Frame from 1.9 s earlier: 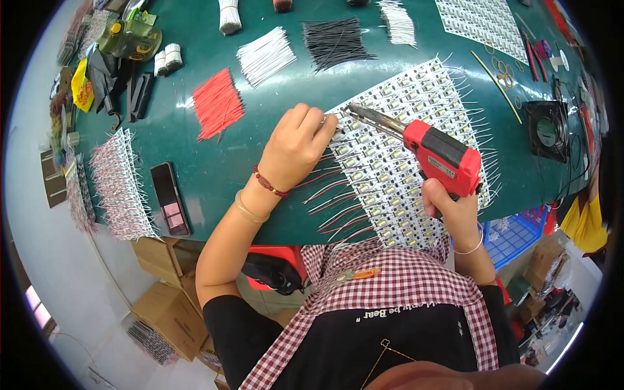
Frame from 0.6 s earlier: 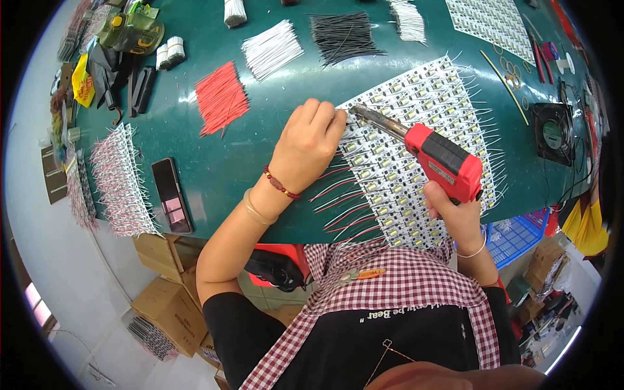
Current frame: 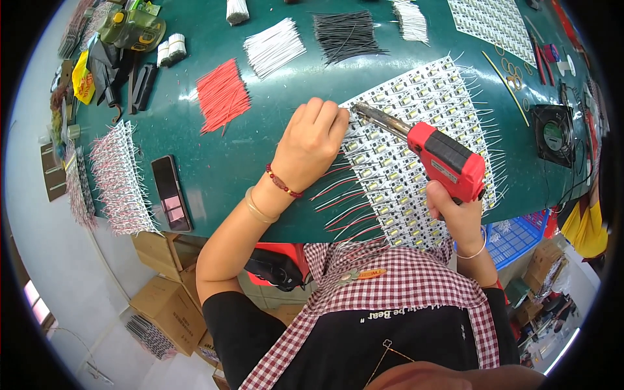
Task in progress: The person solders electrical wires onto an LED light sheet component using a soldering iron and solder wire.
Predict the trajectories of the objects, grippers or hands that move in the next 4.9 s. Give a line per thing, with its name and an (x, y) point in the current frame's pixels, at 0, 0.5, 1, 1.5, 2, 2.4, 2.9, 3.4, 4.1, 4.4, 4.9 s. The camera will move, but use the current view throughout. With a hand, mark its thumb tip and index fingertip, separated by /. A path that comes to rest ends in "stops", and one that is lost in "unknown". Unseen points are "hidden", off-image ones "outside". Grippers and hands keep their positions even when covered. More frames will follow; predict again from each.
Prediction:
red and black soldering gun: (441, 155) (459, 151) (459, 162) (448, 169) (449, 173) (466, 178) (455, 187) (460, 188) (459, 202) (455, 205) (455, 206)
right hand: (423, 187)/(428, 172) (445, 180)/(441, 187) (446, 190)/(441, 200) (439, 193)/(433, 191) (432, 205)/(434, 193) (446, 211)/(445, 196) (435, 217)/(437, 203) (444, 215)/(440, 195) (445, 228)/(439, 214) (435, 231)/(435, 228) (437, 232)/(434, 234)

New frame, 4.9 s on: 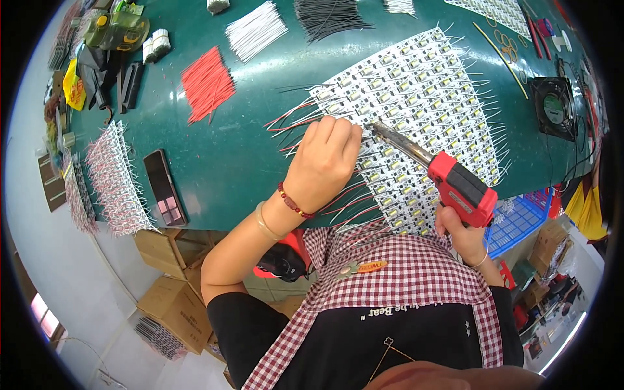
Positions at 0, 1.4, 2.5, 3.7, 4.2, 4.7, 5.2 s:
red and black soldering gun: (456, 182) (463, 193) (457, 197) (462, 206) stops
left hand: (349, 148)/(352, 132) (351, 156)/(363, 141) (353, 157)/(362, 141) (359, 169)/(369, 152) (361, 169)/(369, 151) (354, 173)/(370, 158) (356, 171)/(370, 155)
right hand: (439, 211)/(436, 213) (448, 221)/(441, 197) (439, 223)/(435, 226) (447, 233)/(437, 216) (448, 237)/(440, 209) (442, 234)/(436, 223) (441, 236)/(437, 234)

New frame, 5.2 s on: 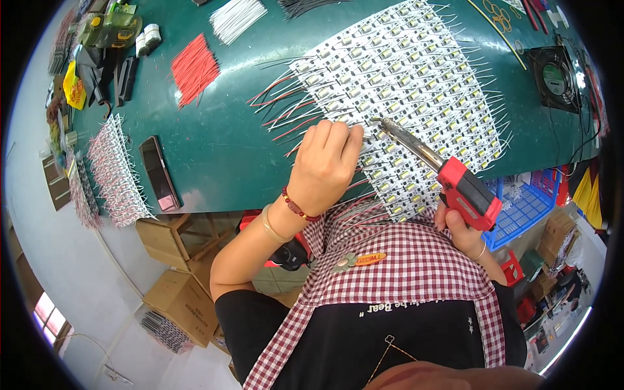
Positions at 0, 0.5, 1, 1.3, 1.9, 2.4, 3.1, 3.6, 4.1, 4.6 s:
red and black soldering gun: (463, 186) (459, 185) (471, 185) (462, 175) (461, 175) (483, 174) (458, 185) (463, 187) (468, 196) (459, 198)
small bunch of short white wires: hidden (362, 137) (377, 162) (419, 204) (416, 198) (365, 147) (362, 134) (363, 133) (371, 147) (369, 147)
left hand: (346, 145)/(359, 127) (343, 147)/(357, 129) (361, 163)/(373, 156) (409, 208)/(414, 201) (415, 203)/(413, 199) (351, 156)/(362, 144) (343, 147)/(358, 132) (345, 147)/(358, 131) (352, 159)/(368, 141) (350, 160)/(365, 143)
right hand: (441, 215)/(438, 214) (441, 214)/(436, 196) (452, 218)/(445, 185) (419, 212)/(422, 194) (425, 202)/(429, 188) (450, 202)/(451, 163) (437, 213)/(437, 203) (439, 214)/(437, 202) (445, 219)/(441, 217) (435, 225)/(436, 214)

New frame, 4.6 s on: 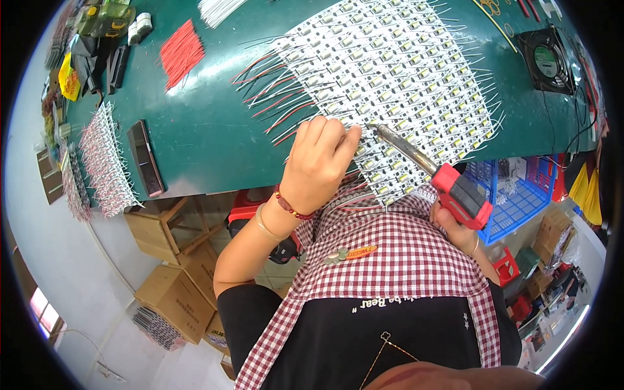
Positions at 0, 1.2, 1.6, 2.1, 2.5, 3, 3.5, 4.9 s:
red and black soldering gun: (454, 189) (464, 191) (455, 197) (455, 198) (453, 200) (458, 201) (454, 207) (460, 204)
left hand: (341, 146)/(358, 128) (345, 144)/(359, 128) (345, 152)/(362, 136) (345, 153)/(363, 138) (347, 152)/(361, 138) (349, 154)/(362, 142) (351, 164)/(367, 149) (350, 154)/(363, 144)
right hand: (430, 216)/(431, 205) (441, 216)/(437, 212) (431, 221)/(432, 213) (430, 220)/(431, 209) (427, 221)/(429, 210) (431, 223)/(431, 211) (431, 230)/(434, 222) (433, 224)/(434, 214)

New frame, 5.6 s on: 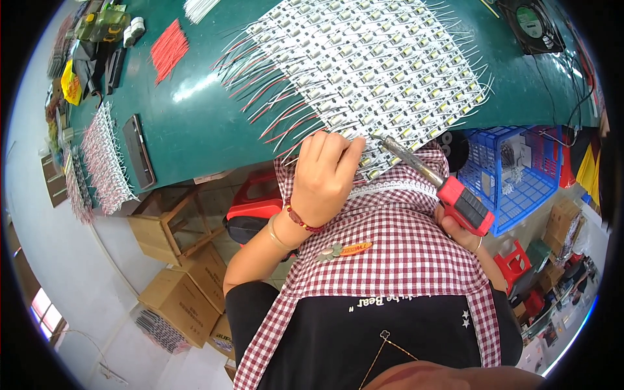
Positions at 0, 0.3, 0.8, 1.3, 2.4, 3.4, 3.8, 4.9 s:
left hand: (346, 157)/(361, 140) (346, 156)/(360, 141) (346, 154)/(361, 136) (347, 153)/(359, 136) (342, 145)/(353, 134) (356, 164)/(362, 144) (351, 159)/(363, 144) (348, 161)/(364, 146)

